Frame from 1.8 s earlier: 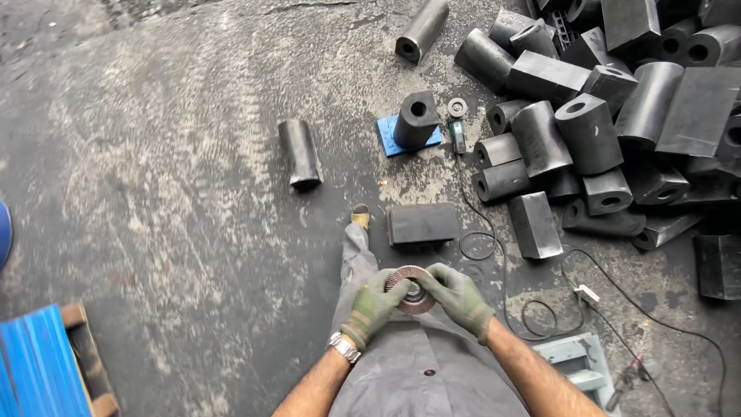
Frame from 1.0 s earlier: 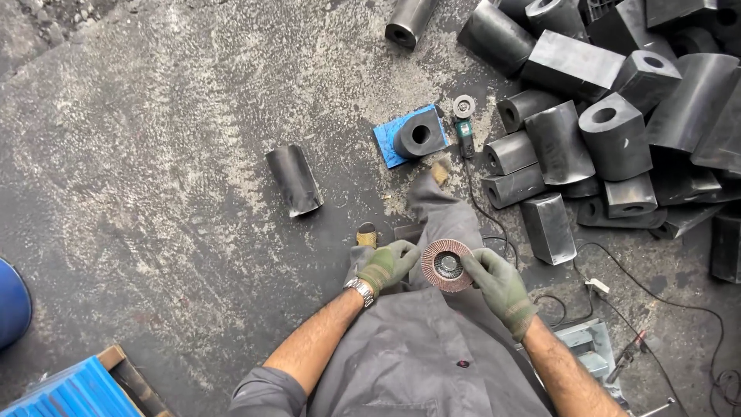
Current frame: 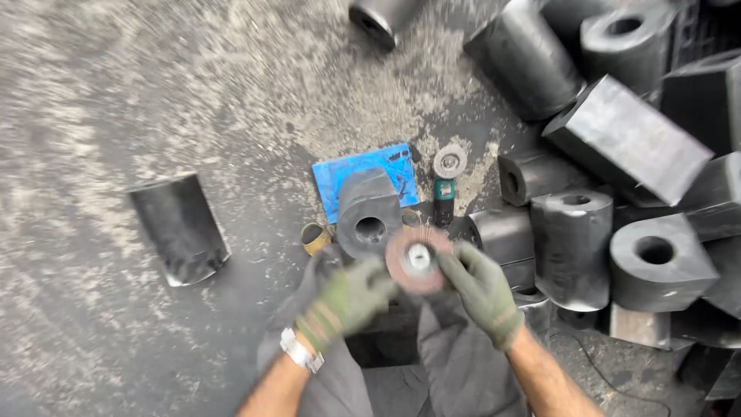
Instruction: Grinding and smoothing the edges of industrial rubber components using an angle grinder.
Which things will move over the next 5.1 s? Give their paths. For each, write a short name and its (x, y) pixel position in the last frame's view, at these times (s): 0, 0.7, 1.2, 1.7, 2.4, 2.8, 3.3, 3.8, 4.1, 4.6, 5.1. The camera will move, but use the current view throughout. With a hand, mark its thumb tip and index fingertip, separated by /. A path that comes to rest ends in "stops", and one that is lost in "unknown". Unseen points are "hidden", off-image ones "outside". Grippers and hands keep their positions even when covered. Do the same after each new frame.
reddish-brown flap disc with green back: (419, 258) (400, 269) (404, 260) hidden hidden hidden (391, 299) stops
worn gray flap disc: (450, 161) (450, 161) (506, 185) (480, 211) (428, 264) (418, 246) (433, 274) (436, 268) (436, 255) (438, 256) (440, 259)
teal and black angle grinder: (445, 191) (472, 216) (492, 215) (466, 246) (418, 305) (410, 285) (420, 300) (413, 309) (412, 302) stops
small metal lock nut: (450, 161) (450, 161) hidden hidden (427, 287) (416, 265) (433, 280) (431, 297) (430, 296) (433, 294) (436, 291)
left hand: (392, 285)/(387, 279) (394, 274)/(382, 259) (403, 256)/(396, 243) (453, 310)/(449, 261) (430, 322)/(415, 304) (419, 298)/(398, 265) (423, 300)/(422, 296) (421, 322)/(423, 302) (431, 325)/(413, 277) stops
right hand: (444, 258)/(444, 272) (456, 233)/(478, 226) (487, 248)/(496, 237) unknown

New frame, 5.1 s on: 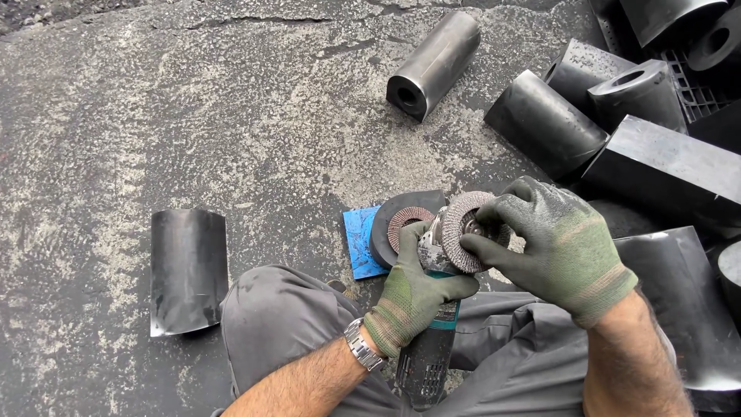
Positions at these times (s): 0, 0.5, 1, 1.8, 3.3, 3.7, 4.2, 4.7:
worn gray flap disc: (475, 232) (473, 230) (473, 226) (465, 220) (459, 220) (480, 223) outside outside
teal and black angle grinder: (435, 314) (435, 313) (434, 311) (432, 308) (434, 308) (437, 302) (401, 266) hidden
left hand: (475, 287)/(436, 230) (472, 286)/(433, 229) (471, 285)/(432, 227) (467, 277)/(427, 224) (467, 278)/(430, 223) (465, 270)/(436, 228) (484, 297)/(484, 283) (561, 400)/(561, 392)
right hand: (469, 242)/(479, 209) (466, 241)/(480, 210) (456, 256)/(480, 185) (460, 235)/(480, 210) (510, 173)/(487, 193) (511, 200)/(507, 201) outside outside

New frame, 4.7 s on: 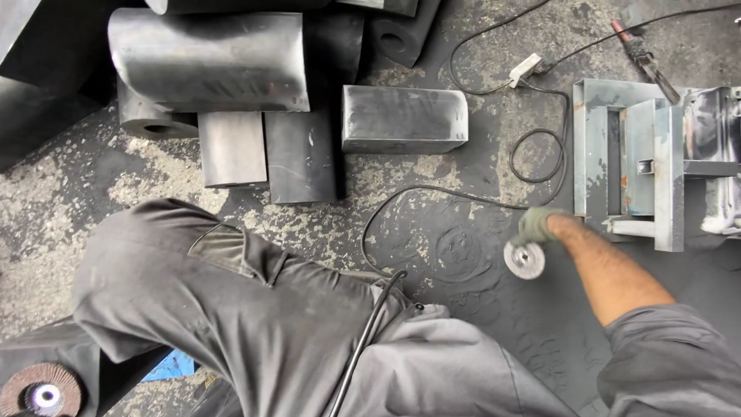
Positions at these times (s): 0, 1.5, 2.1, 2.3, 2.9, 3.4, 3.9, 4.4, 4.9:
reddish-brown flap disc with green back: (43, 395) (45, 408) outside outside outside outside outside outside outside
left hand: (230, 261)/(237, 243) outside outside outside outside outside outside outside outside
right hand: (515, 238)/(528, 238) outside outside outside outside outside outside outside outside

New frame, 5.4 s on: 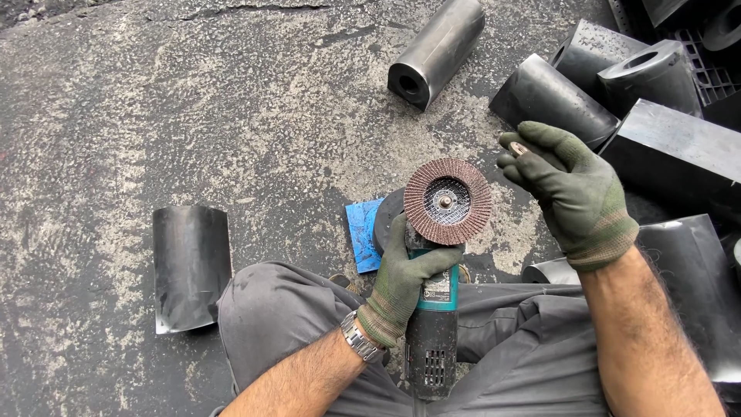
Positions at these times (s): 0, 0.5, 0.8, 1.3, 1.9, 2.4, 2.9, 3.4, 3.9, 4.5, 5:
reddish-brown flap disc with green back: (447, 202) (449, 208) (451, 208) (449, 208) (448, 207) (450, 207) (447, 204) (448, 202) (455, 202) (451, 197) (469, 204)
small metal lock nut: (518, 148) (456, 203) (452, 207) (448, 208) (447, 207) (448, 207) (445, 204) (447, 204) (455, 199) (451, 199) (467, 203)
left hand: (451, 259)/(439, 229) (456, 260)/(432, 215) (460, 269)/(447, 229) (460, 271)/(459, 247) (457, 271)/(454, 248) (457, 272)/(460, 256) (453, 255)/(430, 211) (452, 252)/(429, 210) (454, 255)/(423, 209) (443, 250)/(415, 202) (455, 257)/(432, 195)
right hand: (528, 151)/(522, 131) (460, 207)/(462, 184) (450, 209)/(453, 192) (449, 205)/(453, 187) (451, 210)/(458, 193) (456, 213)/(459, 198) (452, 216)/(457, 200) (444, 232)/(450, 195) (450, 225)/(467, 161) (414, 214)/(468, 146) (432, 236)/(472, 148)

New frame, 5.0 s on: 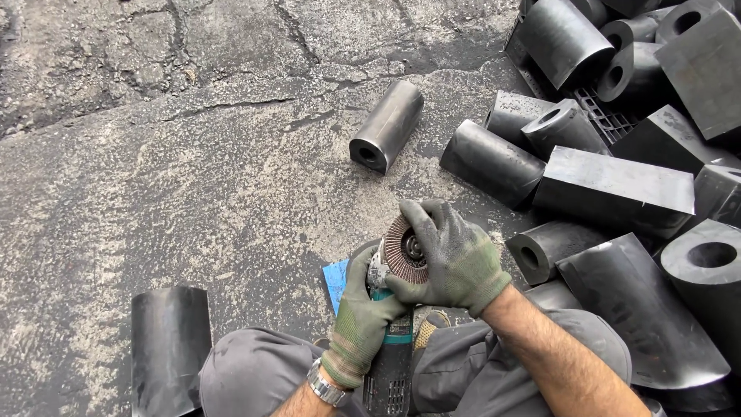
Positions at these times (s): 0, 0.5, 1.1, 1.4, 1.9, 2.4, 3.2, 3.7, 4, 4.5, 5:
reddish-brown flap disc with green back: (411, 248) (412, 232) (416, 243) (414, 236) (421, 261) (414, 257) (393, 200) (453, 215) (452, 234) (455, 259) (442, 288)
teal and black angle grinder: (394, 329) (401, 306) (407, 321) (410, 315) (409, 332) (404, 323) (425, 287) (485, 311) (490, 308) (496, 326) (487, 345)
small metal lock nut: (415, 247) (415, 231) (423, 240) (422, 232) hidden hidden (392, 200) (450, 216) hidden hidden hidden
left hand: (410, 297)/(383, 243) (416, 275)/(382, 238) (424, 292)/(392, 244) (423, 288)/(386, 241) (433, 302)/(399, 251) (415, 295)/(391, 245) (403, 259)/(413, 225) (444, 311)/(438, 282) outside/(441, 348) outside/(464, 360) (478, 376)/(495, 365)
right hand: (385, 281)/(405, 201) (397, 254)/(425, 185) (391, 268)/(405, 201) (387, 258)/(410, 196) (403, 282)/(395, 219) (391, 269)/(397, 215) (448, 305)/(398, 320) (509, 331)/(452, 305) (491, 330)/(465, 300) (488, 343)/(479, 328) (472, 366)/(483, 335)

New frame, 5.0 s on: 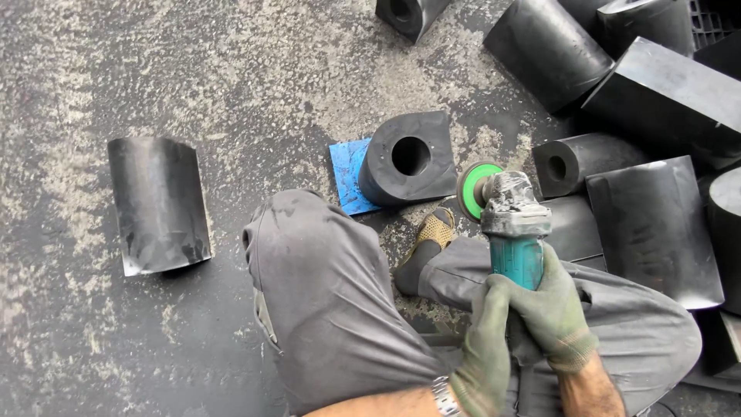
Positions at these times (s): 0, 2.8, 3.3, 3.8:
reddish-brown flap disc with green back: (482, 191) (443, 204) (478, 198) (468, 200)
teal and black angle grinder: (516, 261) (479, 267) (507, 262) (502, 266)
right hand: (496, 278)/(513, 249) (461, 289)/(487, 248) (484, 277)/(502, 253) (479, 282)/(496, 256)

